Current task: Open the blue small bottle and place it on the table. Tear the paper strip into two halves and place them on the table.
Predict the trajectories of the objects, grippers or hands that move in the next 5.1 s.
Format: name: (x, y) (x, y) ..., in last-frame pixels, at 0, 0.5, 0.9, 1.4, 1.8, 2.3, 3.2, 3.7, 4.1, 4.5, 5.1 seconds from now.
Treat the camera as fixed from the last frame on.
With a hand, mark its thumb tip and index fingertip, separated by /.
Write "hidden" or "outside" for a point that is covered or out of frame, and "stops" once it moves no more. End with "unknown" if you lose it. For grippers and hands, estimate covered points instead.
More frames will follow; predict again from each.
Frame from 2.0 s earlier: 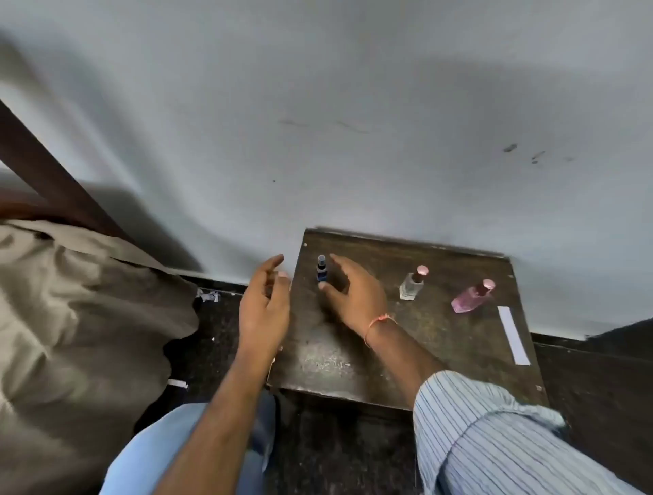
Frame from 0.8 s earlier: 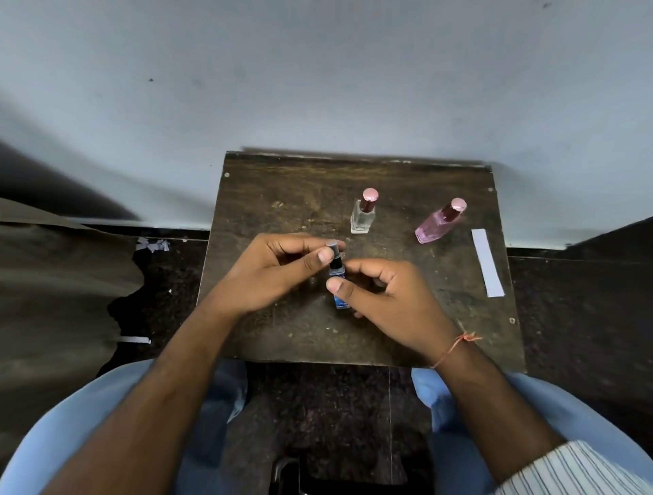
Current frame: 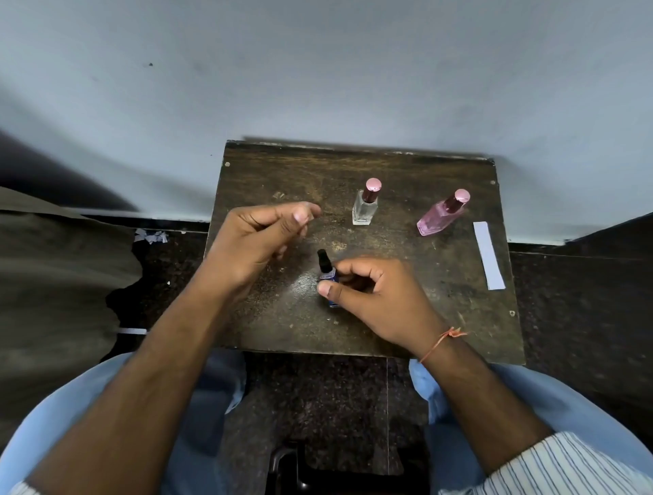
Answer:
small blue spray bottle: (328, 278) (356, 256) (357, 267) (359, 270) (358, 270) (358, 270) (358, 270) hidden hidden hidden hidden
small clear plastic cap: (309, 211) (324, 253) (321, 263) (319, 257) stops
white paper strip: (489, 255) (489, 255) (489, 255) (489, 255) (489, 255) (501, 256) (406, 222) (371, 236) (363, 233) (371, 236) (380, 238)
left hand: (300, 214)/(316, 212) (325, 260)/(330, 245) (321, 272)/(327, 256) (324, 282)/(324, 248) (327, 270)/(328, 246) (329, 269)/(325, 239) (333, 225)/(341, 211) (343, 248)/(355, 238) (345, 246)/(355, 240) (345, 248)/(355, 238) (350, 245)/(369, 238)
right hand: (323, 286)/(326, 278) (352, 266)/(355, 245) (352, 277)/(353, 254) (361, 282)/(359, 254) (408, 273)/(408, 243) (482, 258)/(507, 242) (399, 243)/(407, 213) (370, 247)/(378, 230) (365, 248)/(372, 221) (374, 245)/(375, 221) (381, 245)/(370, 222)

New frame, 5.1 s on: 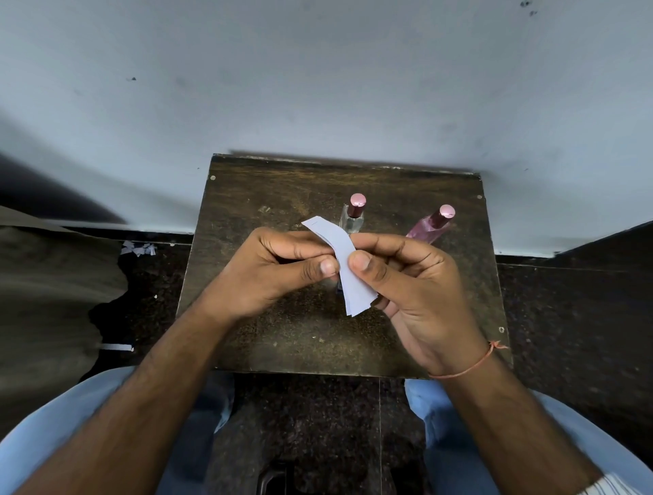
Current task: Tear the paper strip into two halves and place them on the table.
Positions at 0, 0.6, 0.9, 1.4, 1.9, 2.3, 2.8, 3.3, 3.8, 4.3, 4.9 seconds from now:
white paper strip: (348, 262) (351, 261) (342, 263) (335, 244) (334, 241) (328, 269) (322, 278) (341, 277) (361, 278) (425, 265) (477, 288)
left hand: (331, 263)/(351, 255) (333, 264)/(346, 252) (333, 260)/(346, 247) (325, 252)/(331, 248) (323, 229)/(317, 227) (317, 242)/(321, 226) (323, 236)/(332, 213) (317, 237)/(327, 213) (328, 240)/(339, 219) (302, 211)/(310, 203) (294, 219)/(283, 174)
right hand: (360, 264)/(351, 239) (361, 261)/(354, 237) (361, 265)/(349, 241) (351, 266)/(351, 236) (341, 265)/(354, 220) (340, 260)/(335, 234) (331, 266)/(327, 248) (342, 252)/(347, 230) (363, 259)/(380, 239) (405, 259)/(409, 233) (466, 274)/(467, 274)

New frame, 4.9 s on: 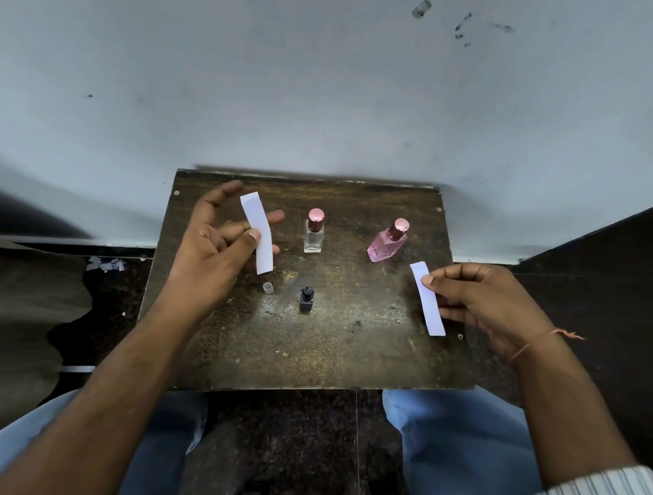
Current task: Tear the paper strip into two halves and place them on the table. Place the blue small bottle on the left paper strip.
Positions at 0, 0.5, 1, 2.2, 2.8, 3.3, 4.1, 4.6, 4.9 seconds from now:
small blue spray bottle: (306, 299) (306, 299) (306, 299) (329, 279) (332, 277) (342, 279) hidden hidden hidden
white paper strip: (259, 233) (255, 237) (253, 248) (270, 263) (289, 279) (296, 287) stops
white paper strip: (428, 298) (433, 291) (416, 290) stops
left hand: (255, 235)/(243, 190) (253, 242)/(257, 208) (253, 257)/(251, 207) (271, 291)/(252, 206) (287, 305)/(297, 249) (293, 314)/(307, 254) (290, 317)/(304, 255) (291, 314)/(305, 250) (289, 315)/(302, 251)
right hand: (425, 284)/(426, 284) (437, 277)/(438, 276) (376, 283)/(385, 278) (336, 266)/(304, 279) (338, 232)/(303, 279) (316, 259)/(324, 294) (303, 263)/(304, 306) stops

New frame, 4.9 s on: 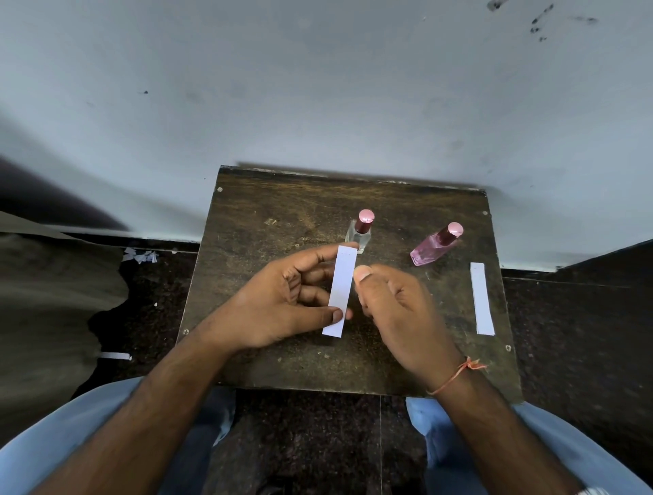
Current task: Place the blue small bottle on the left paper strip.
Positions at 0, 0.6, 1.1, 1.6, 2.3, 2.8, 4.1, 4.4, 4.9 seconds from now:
small blue spray bottle: hidden (376, 287) (378, 289) (377, 290) (378, 289) (376, 289) (351, 281) (346, 281) (340, 278)
small clear plastic cap: (310, 288) (310, 288) (310, 288) (310, 288) (310, 288) (310, 288) (314, 256) stops
white paper strip: (341, 291) (297, 260) (272, 266) (271, 267) (280, 275) stops
left hand: (335, 317)/(349, 252) (295, 286)/(302, 213) (282, 284)/(274, 205) (284, 287)/(264, 220) (277, 274)/(276, 240) (276, 270)/(281, 239) (307, 266)/(314, 256) (312, 267)/(320, 257) (312, 268)/(324, 252)
right hand: (363, 265)/(356, 311) (337, 273)/(362, 305) (336, 275)/(370, 309) (335, 276)/(369, 310) (337, 277)/(369, 311) (335, 277)/(370, 309) (341, 289)/(336, 269) (340, 285)/(336, 257) (336, 285)/(326, 263)

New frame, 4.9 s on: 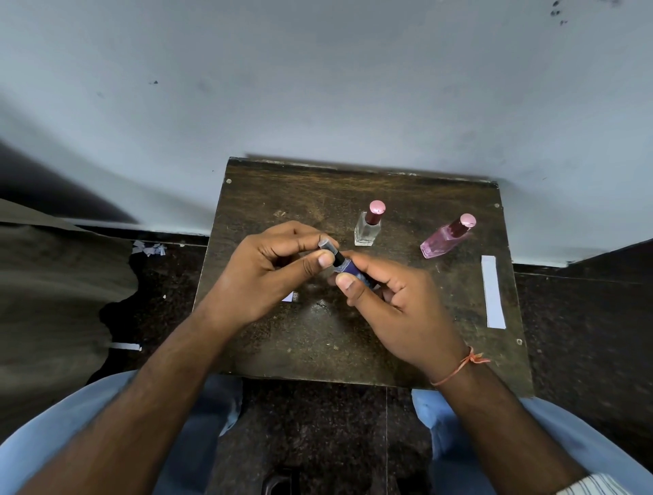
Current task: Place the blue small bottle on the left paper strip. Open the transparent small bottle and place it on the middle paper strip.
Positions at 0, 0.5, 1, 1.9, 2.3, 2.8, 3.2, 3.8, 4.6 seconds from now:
small blue spray bottle: (350, 269) (320, 256) (285, 228) (290, 228) stops
small clear plastic cap: (328, 247) (295, 240) (271, 214) (285, 213) stops
clear glass bottle: (367, 229) (367, 229) (367, 229) (367, 229) (367, 229) (367, 229) (367, 229) (367, 229) (353, 266)
shiny pink bottle cap: (377, 210) (377, 210) (377, 210) (377, 210) (377, 210) (377, 210) (377, 210) (377, 210) (354, 241)
left hand: (322, 259)/(334, 243) (312, 274)/(315, 245) (277, 234)/(279, 212) (282, 234)/(290, 212) (286, 235)/(292, 213) (287, 235)/(294, 211) (285, 242)/(295, 207) (277, 214)/(280, 185) (352, 256)/(358, 224)
right hand: (346, 276)/(336, 254) (322, 266)/(324, 226) (320, 271)/(322, 230) (334, 273)/(333, 237) (337, 273)/(333, 238) (339, 272)/(335, 237) (354, 267)/(348, 248) (373, 253)/(399, 205) (353, 269)/(354, 241)

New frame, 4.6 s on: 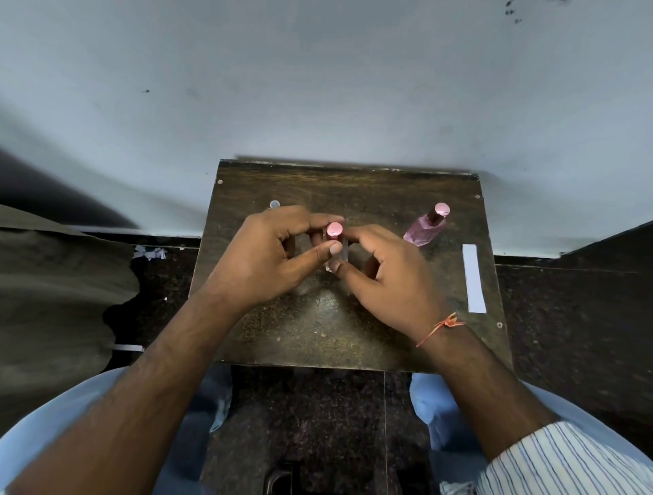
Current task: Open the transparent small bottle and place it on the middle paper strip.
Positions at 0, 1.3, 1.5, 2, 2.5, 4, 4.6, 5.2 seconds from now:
white paper strip: hidden hidden hidden hidden (443, 288) (336, 275) (336, 271) (330, 265)
white paper strip: (473, 278) (473, 278) (476, 279) (501, 272) (426, 264) (360, 307) (438, 332) (473, 297)
clear glass bottle: (335, 255) (363, 246) stops
shiny pink bottle cap: (335, 232) (339, 314) stops
left hand: (332, 246)/(337, 215) (354, 333)/(362, 295) (370, 323)/(368, 295) (371, 305)/(362, 295) (379, 275)/(379, 270) (340, 261)/(339, 256) (337, 256)/(338, 243) (328, 244)/(338, 226)
right hand: (335, 258)/(336, 233) (430, 274)/(444, 277) (475, 272)/(508, 256) (487, 277)/(505, 265) (440, 277)/(429, 252) (369, 277)/(366, 243) (430, 297)/(422, 273) (464, 267)/(479, 259)

